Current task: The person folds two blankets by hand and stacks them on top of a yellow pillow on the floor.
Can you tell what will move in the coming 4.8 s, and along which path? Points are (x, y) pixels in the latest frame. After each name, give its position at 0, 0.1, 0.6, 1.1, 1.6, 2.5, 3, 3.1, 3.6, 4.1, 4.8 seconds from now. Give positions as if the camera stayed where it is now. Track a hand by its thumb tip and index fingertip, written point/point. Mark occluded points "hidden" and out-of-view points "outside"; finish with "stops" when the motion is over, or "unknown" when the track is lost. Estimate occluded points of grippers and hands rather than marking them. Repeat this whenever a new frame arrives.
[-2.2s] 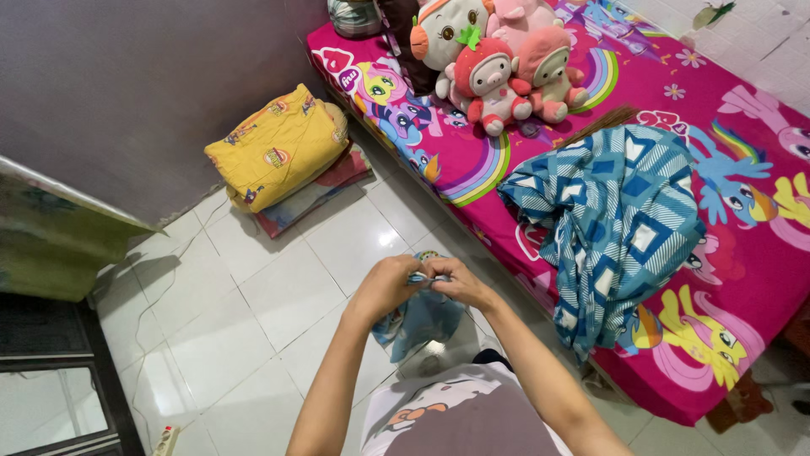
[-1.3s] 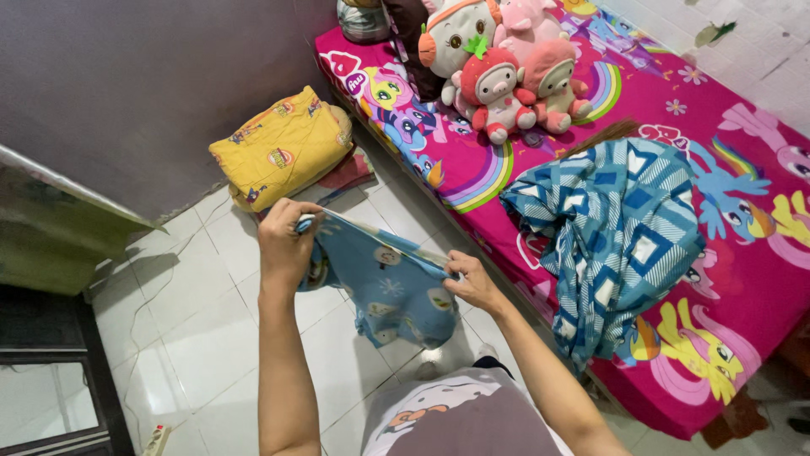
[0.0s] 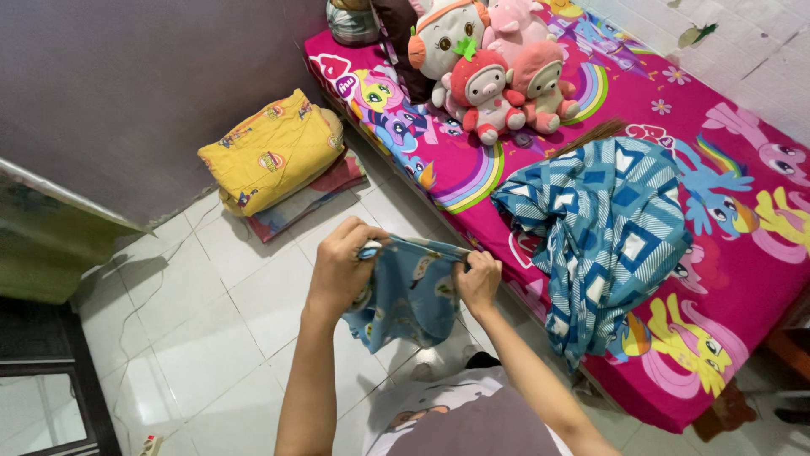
light blue snowman-print blanket: (405, 291) (407, 289) (410, 267) (445, 248) (470, 251) (510, 261) (467, 248) (452, 253) (435, 238) (422, 243) (407, 221)
left hand: (379, 247)/(385, 235) (380, 249)/(389, 234) (355, 186)/(358, 173) (396, 162)/(391, 141) (404, 177)/(406, 172) (518, 207)/(513, 205) (461, 183)/(455, 181) (443, 178)/(436, 174) (423, 168)/(416, 164) (428, 175)/(422, 173) (343, 149)/(337, 147)
right hand: (459, 259)/(464, 266) (463, 259)/(466, 265) (467, 262)/(466, 261) (499, 244)/(492, 232) (508, 245)/(501, 246) (510, 240)/(517, 231) (482, 272)/(482, 263) (479, 279)/(479, 270) (489, 205)/(498, 206) (438, 243)/(445, 240) (505, 183)/(498, 174)

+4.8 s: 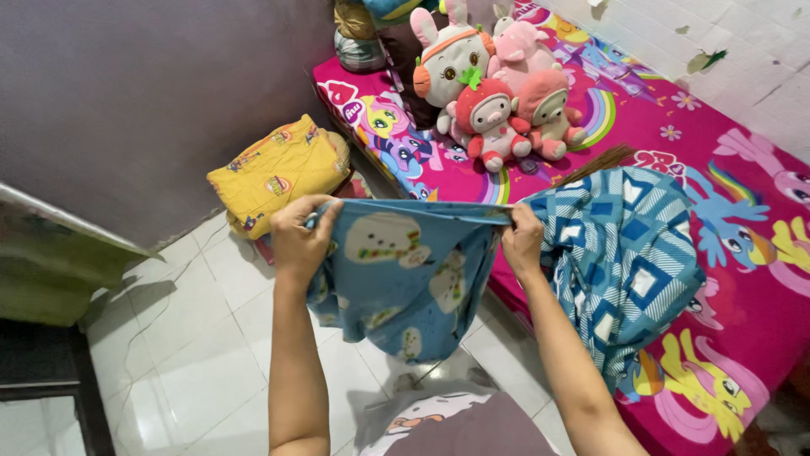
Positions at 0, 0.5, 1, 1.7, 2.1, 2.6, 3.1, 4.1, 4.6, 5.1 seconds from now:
light blue snowman-print blanket: (402, 269) (377, 268) (381, 271) (397, 274) (397, 271) (416, 283) (425, 259) (440, 265) (455, 262) (454, 247)
left hand: (337, 203)/(331, 201) (317, 187)/(310, 186) (330, 189)/(324, 188) (355, 194)/(349, 190) (365, 188)/(360, 183) (412, 186)/(408, 172) (383, 256)/(379, 248) (378, 250)/(388, 263) (349, 232)/(360, 228) (309, 230)/(328, 219)
right hand: (503, 226)/(496, 217) (469, 284)/(468, 285) (443, 296)/(435, 285) (462, 277)/(459, 279) (458, 276)/(458, 255) (445, 216)/(436, 219) (479, 182)/(458, 184) (476, 205)/(471, 199) (547, 185)/(539, 177) (560, 184)/(556, 179)

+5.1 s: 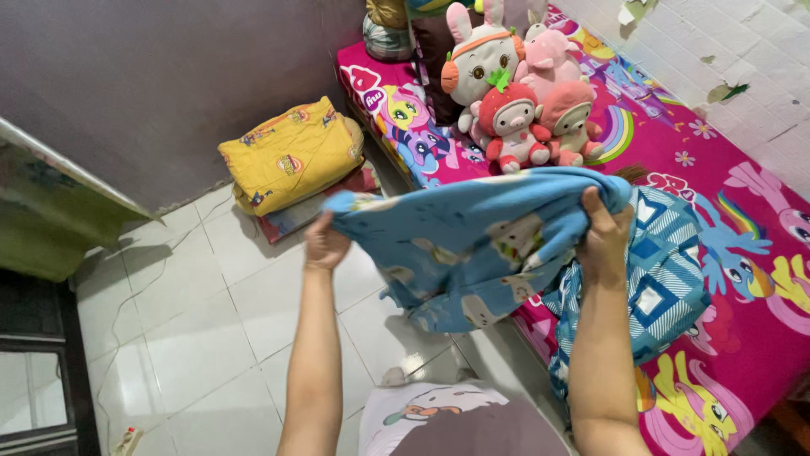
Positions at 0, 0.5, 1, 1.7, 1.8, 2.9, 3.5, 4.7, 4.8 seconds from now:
light blue snowman-print blanket: (475, 243) (482, 248) (512, 253) (518, 244) (517, 242) (466, 250) (441, 247) (448, 239) (449, 239)
left hand: (327, 212)/(346, 204) (355, 216)/(405, 227) (418, 237)/(424, 241) (399, 252)/(413, 250) (376, 236)/(394, 238) (260, 181)/(287, 174) (320, 196)/(319, 199) (269, 191)/(273, 185) (268, 193)/(270, 185)
right hand: (592, 190)/(587, 185) (578, 192)/(582, 190) (624, 187)/(627, 185) (654, 189)/(657, 189) (675, 188)/(680, 194) (672, 180)/(681, 178) (543, 220)/(551, 200) (650, 197)/(641, 198) (652, 191)/(649, 194)

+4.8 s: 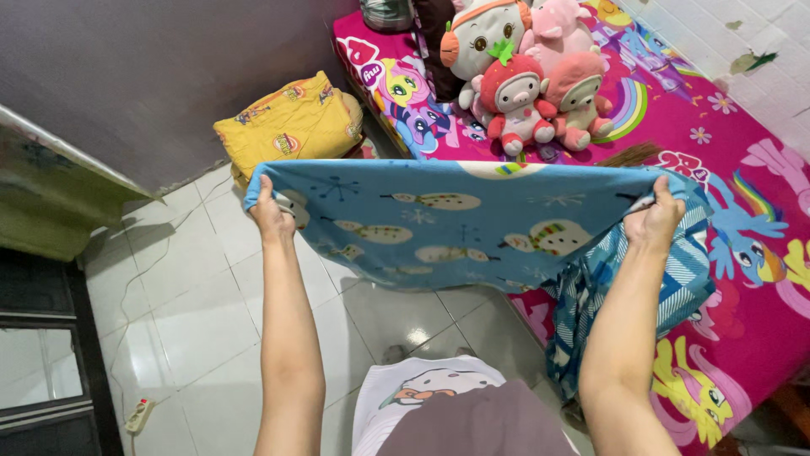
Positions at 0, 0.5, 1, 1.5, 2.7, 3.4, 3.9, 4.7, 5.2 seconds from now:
light blue snowman-print blanket: (449, 223) (438, 247) (450, 240) (442, 283) (439, 266) (450, 231) (478, 224) (490, 232) (525, 238)
left hand: (262, 174)/(264, 165) (231, 203)/(239, 207) (220, 207)/(224, 221) (418, 187)/(413, 179) (462, 199)/(456, 190) (449, 273)/(451, 251) (417, 216)/(402, 209) (401, 237)/(405, 217) (442, 262)/(446, 258)
right hand: (667, 172)/(664, 176) (615, 222)/(617, 215) (661, 196)/(671, 193) (483, 211)/(476, 171) (447, 204)/(446, 201) (476, 171)/(476, 171) (611, 155)/(614, 152) (607, 159)/(608, 157) (642, 168)/(640, 169)

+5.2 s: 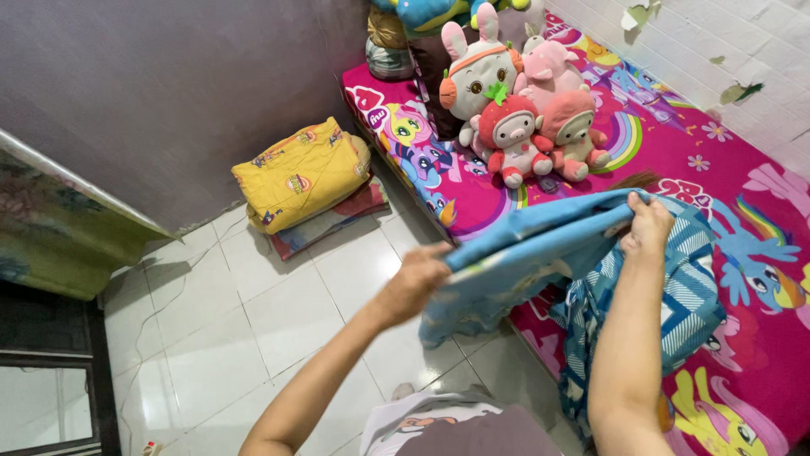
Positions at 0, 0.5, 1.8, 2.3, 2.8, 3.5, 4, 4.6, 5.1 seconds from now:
light blue snowman-print blanket: (521, 260) (466, 269) (421, 236) (428, 256) (442, 258) (434, 276) (428, 251) (467, 170) (666, 181)
left hand: (440, 281)/(444, 277) (372, 229)/(375, 237) (305, 159)/(307, 164) (433, 238)/(421, 185) (465, 197)/(465, 183) (471, 228)/(476, 214) (421, 172)/(432, 162) (333, 26)/(340, 25) (428, 173)/(431, 168)
right hand: (631, 192)/(630, 193) (566, 207)/(564, 204) (537, 176)/(540, 166) (463, 202)/(463, 194) (462, 220)/(495, 187) (457, 258)/(455, 222) (448, 302)/(438, 272) (678, 187)/(675, 174) (730, 264)/(741, 254)

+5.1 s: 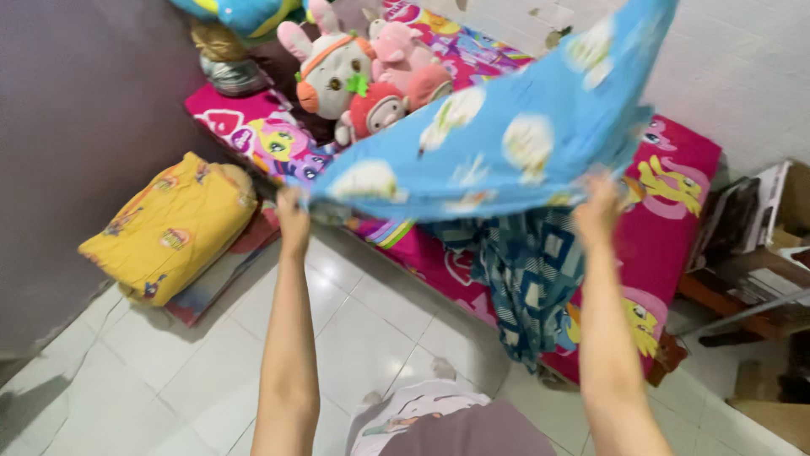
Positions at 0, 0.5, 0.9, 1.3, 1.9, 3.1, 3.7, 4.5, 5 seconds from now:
light blue snowman-print blanket: (513, 139) (476, 214) (471, 210) (471, 204) (468, 183) (522, 201) (515, 206) (503, 197) (516, 162)
left hand: (302, 197)/(303, 192) (421, 242)/(415, 238) (460, 247)/(454, 243) (468, 244)/(463, 237) (483, 213)/(470, 186) (456, 236)/(442, 231) (423, 234)/(412, 241) (421, 211)/(390, 209) (477, 150)/(471, 138)
right hand: (584, 193)/(589, 181) (532, 265)/(533, 256) (539, 241)/(537, 240) (521, 220)/(518, 228) (509, 186)/(499, 188) (621, 190)/(622, 191) (453, 187)/(454, 176) (437, 184)/(433, 181) (494, 143)/(487, 118)

